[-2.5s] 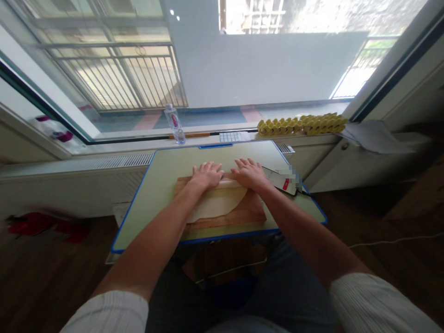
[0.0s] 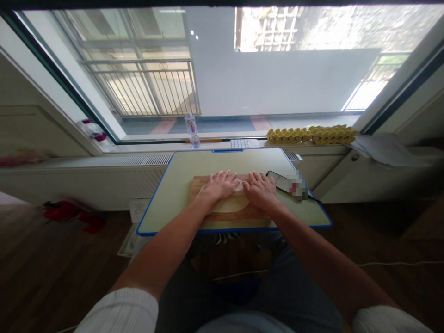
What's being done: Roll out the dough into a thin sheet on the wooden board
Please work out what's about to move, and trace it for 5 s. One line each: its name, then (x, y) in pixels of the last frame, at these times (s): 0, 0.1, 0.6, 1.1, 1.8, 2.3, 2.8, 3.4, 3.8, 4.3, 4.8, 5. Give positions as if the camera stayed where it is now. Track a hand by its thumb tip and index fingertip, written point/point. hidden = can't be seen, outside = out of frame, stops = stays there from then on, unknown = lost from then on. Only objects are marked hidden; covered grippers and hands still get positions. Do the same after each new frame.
wooden rolling pin: (239, 186) (240, 189) (242, 201) (234, 181) (233, 183) (233, 182) (231, 181) (230, 172) (232, 183) (229, 172) (230, 179) (231, 187)
left hand: (239, 181)/(235, 174) (239, 184)/(236, 176) (239, 208)/(236, 191) (233, 173)/(228, 168) (230, 176)/(226, 170) (229, 177)/(226, 173) (224, 175)/(223, 171) (226, 167)/(224, 164) (229, 181)/(225, 174) (227, 167)/(224, 164) (228, 172)/(225, 168) (229, 184)/(225, 174)
right hand: (244, 182)/(250, 173) (245, 185)/(250, 175) (248, 204)/(253, 189) (237, 171)/(243, 165) (235, 173)/(239, 167) (236, 174)/(239, 172) (235, 172)/(237, 172) (232, 166)/(235, 165) (235, 177)/(238, 172) (232, 165)/(233, 165) (232, 171)/(234, 168) (233, 182)/(239, 175)

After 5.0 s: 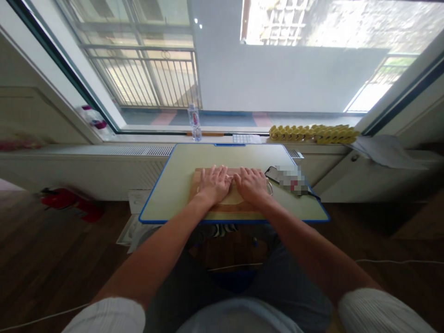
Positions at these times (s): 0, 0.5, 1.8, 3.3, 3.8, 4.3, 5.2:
wooden rolling pin: (233, 180) (234, 175) (234, 175) (225, 201) (223, 192) (223, 194) (222, 185)
left hand: (231, 177)/(228, 167) (230, 169)/(225, 162) (230, 179)/(226, 169) (214, 191)/(212, 186) (217, 175)/(215, 170) (219, 178)/(216, 170) (217, 165)/(214, 162)
right hand: (236, 175)/(241, 169) (240, 167)/(245, 160) (243, 174)/(245, 168) (237, 195)/(235, 196) (231, 184)/(232, 176) (229, 190)/(231, 177) (228, 175)/(232, 165)

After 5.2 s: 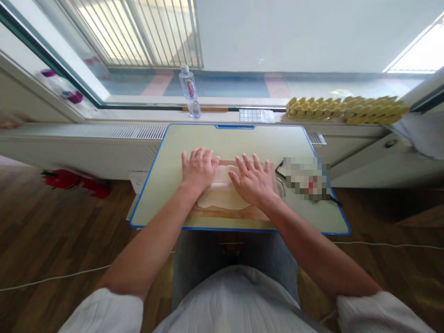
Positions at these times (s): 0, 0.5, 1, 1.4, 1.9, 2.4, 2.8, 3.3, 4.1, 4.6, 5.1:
wooden rolling pin: (223, 184) (221, 186) (224, 196) (222, 175) (222, 176) (226, 192) (258, 171) (247, 153) (245, 153) (246, 157) (256, 165)
left hand: (217, 159)/(214, 153) (214, 162)/(211, 154) (217, 176)/(216, 165) (219, 149)/(217, 145) (219, 155)/(217, 149) (217, 178)/(215, 166) (212, 167)/(213, 164) (217, 170)/(218, 165) (216, 173)/(219, 171) (215, 169)/(214, 169) (203, 181)/(201, 181)
right hand: (231, 174)/(237, 159) (229, 175)/(236, 158) (230, 192)/(234, 174) (227, 161)/(235, 147) (225, 165)/(233, 151) (231, 199)/(231, 189) (267, 184)/(267, 177) (247, 169)/(251, 166) (245, 171)/(245, 168) (247, 171)/(251, 170) (256, 181)/(256, 179)

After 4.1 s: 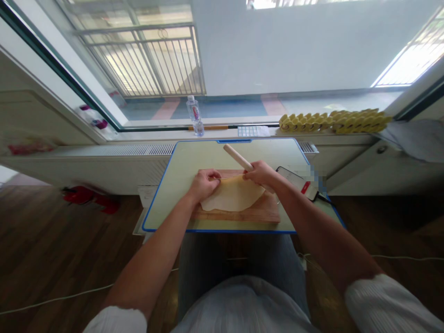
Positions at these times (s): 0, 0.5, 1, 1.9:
wooden rolling pin: (243, 163) (244, 166) (253, 173) (232, 173)
left hand: (218, 180)/(221, 179) (217, 177)/(216, 178) (207, 189)/(205, 189) (203, 190)/(202, 191)
right hand: (244, 178)/(244, 176) (246, 178)/(250, 178) (254, 187)/(254, 186) (231, 187)/(235, 187)

